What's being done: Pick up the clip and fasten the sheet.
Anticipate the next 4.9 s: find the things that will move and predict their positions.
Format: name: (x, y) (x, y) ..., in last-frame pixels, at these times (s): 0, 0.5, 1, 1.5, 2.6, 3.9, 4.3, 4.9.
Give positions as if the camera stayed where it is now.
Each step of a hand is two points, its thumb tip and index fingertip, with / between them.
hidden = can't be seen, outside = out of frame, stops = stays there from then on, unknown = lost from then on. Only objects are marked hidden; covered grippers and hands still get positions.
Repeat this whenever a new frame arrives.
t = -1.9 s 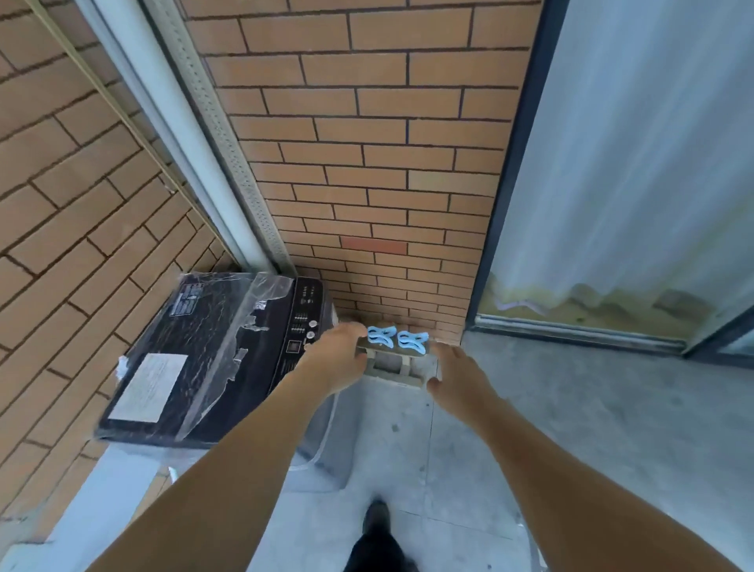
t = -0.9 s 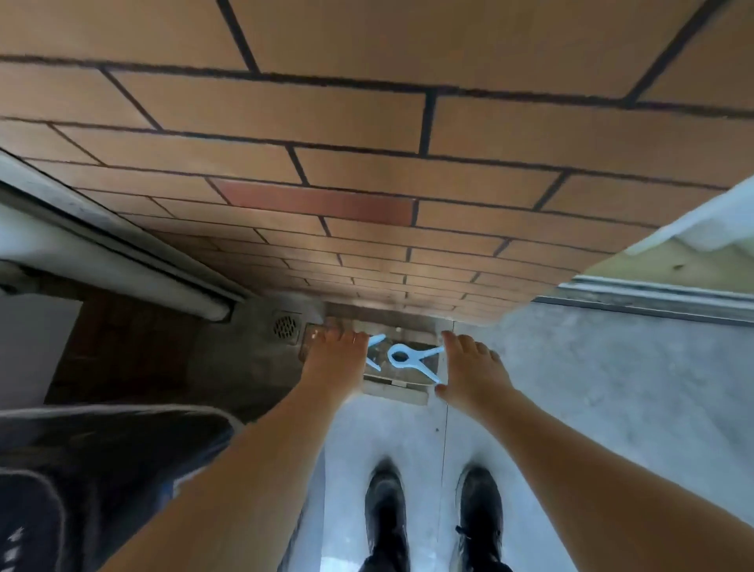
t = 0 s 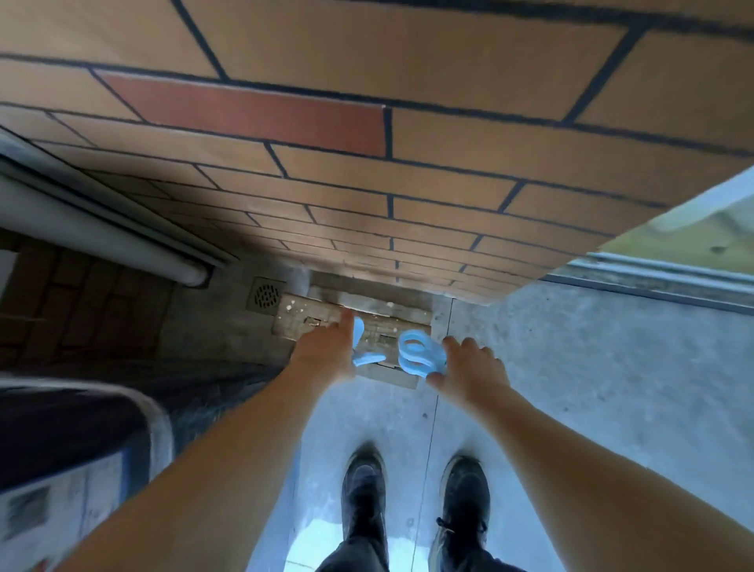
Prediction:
large light blue clip: (360, 344) outside hidden hidden hidden hidden hidden hidden
large light blue clip: (422, 354) outside hidden hidden hidden hidden hidden hidden
left hand: (346, 360)/(349, 314) outside unknown
right hand: (431, 370)/(444, 341) outside unknown

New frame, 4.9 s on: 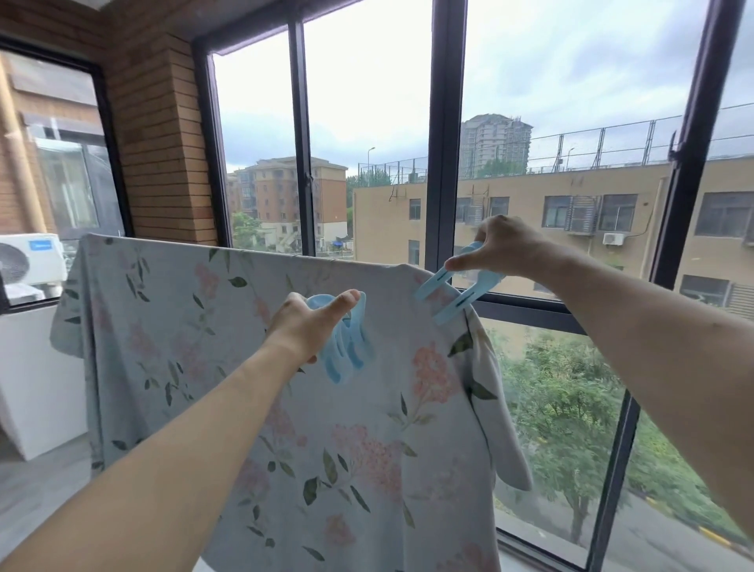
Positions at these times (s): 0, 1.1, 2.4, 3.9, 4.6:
large light blue clip: (344, 335) (326, 333) (78, 372) (10, 255) (60, 228)
left hand: (357, 289)/(317, 308) (330, 298)/(307, 321) (76, 372)/(72, 357) (1, 249)/(3, 249) (43, 222)/(56, 220)
right hand: (444, 267)/(478, 257) (407, 246)/(411, 211) (146, 368)/(151, 342) (54, 245)/(54, 230) (84, 229)/(93, 240)

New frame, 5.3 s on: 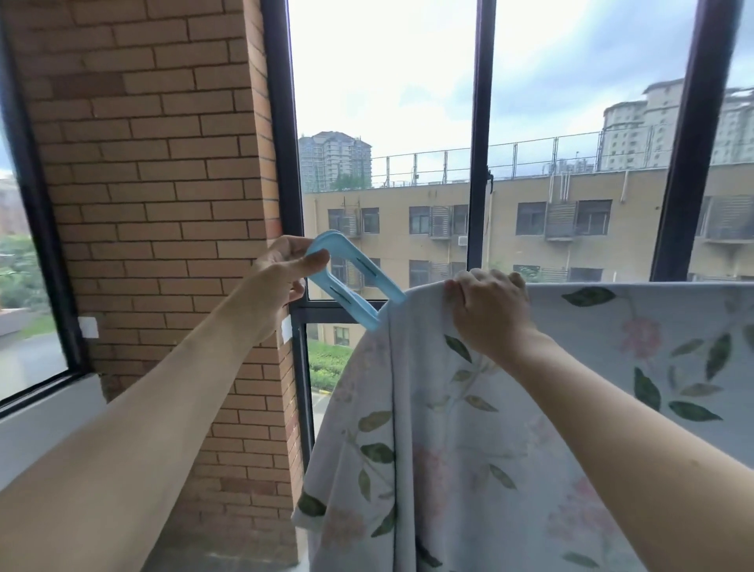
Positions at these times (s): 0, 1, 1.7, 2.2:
large light blue clip: (353, 276) (375, 296) (361, 291) (341, 296)
left hand: (331, 255)/(326, 252) (353, 280)/(340, 279) (360, 290)/(349, 264) (314, 259)/(340, 247)
right hand: (453, 279)/(461, 294) (457, 276)/(459, 290) (445, 293)/(457, 287) (433, 328)/(473, 302)

